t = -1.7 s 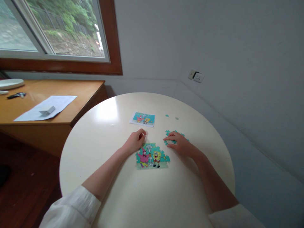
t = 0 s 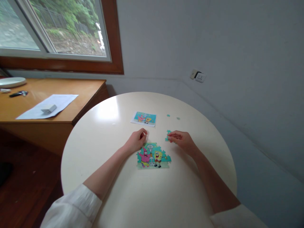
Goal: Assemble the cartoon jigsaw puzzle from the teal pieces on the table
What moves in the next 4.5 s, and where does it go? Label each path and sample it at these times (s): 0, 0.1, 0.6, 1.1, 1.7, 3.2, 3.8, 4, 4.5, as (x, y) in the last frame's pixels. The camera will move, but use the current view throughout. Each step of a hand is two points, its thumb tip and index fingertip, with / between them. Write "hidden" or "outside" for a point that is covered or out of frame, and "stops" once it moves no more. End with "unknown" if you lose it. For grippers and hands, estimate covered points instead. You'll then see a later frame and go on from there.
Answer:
teal jigsaw piece: (170, 137) (169, 137) (168, 136) (168, 135) (142, 142) (141, 148) stops
left hand: (145, 136)/(147, 136) (145, 136)/(147, 136) (145, 136)/(147, 136) (144, 134)/(145, 134) (141, 129)/(142, 129) stops
right hand: (168, 138)/(168, 137) (168, 138)/(168, 137) (168, 139)/(166, 135) (168, 137)/(166, 135) (143, 143)/(141, 142) (141, 147)/(138, 147) (141, 148)/(138, 148) (142, 147)/(139, 147) (152, 137)/(150, 138)

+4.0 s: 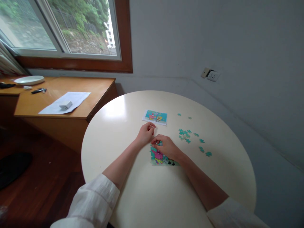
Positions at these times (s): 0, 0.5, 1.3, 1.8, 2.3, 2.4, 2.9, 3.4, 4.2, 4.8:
right hand: (154, 145)/(151, 145) (165, 136)/(162, 136) (180, 132)/(179, 132) (187, 132)/(184, 131) (181, 139)/(179, 136) (181, 139)/(178, 137) (181, 139)/(177, 137) (181, 140)/(179, 139) stops

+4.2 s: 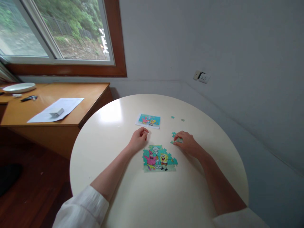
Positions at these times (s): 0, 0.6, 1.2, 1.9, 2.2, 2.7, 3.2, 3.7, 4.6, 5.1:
teal jigsaw piece: (172, 142) (172, 142) (172, 142) (172, 139) (173, 137) (175, 132) (177, 130) (178, 128) stops
right hand: (175, 143)/(175, 141) (174, 143)/(175, 142) (174, 143)/(174, 142) (174, 141)/(170, 139) (173, 138)/(170, 138) (173, 133)/(175, 132) (176, 131)/(175, 127) (176, 131)/(177, 125) (177, 130)/(179, 129) (176, 130)/(179, 130)

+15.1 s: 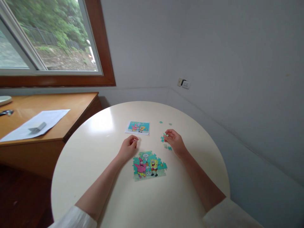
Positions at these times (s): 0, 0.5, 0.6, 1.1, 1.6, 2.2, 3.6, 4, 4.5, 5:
teal jigsaw piece: (166, 134) (165, 134) (165, 134) (164, 134) (163, 135) (140, 153) stops
right hand: (163, 136)/(166, 134) (163, 136)/(164, 134) (163, 136)/(164, 134) (162, 137)/(163, 133) (163, 135)/(162, 134) (139, 152)/(140, 152) (141, 155)/(138, 152) (143, 148)/(140, 147) (144, 148)/(142, 148) (148, 146)/(146, 144)

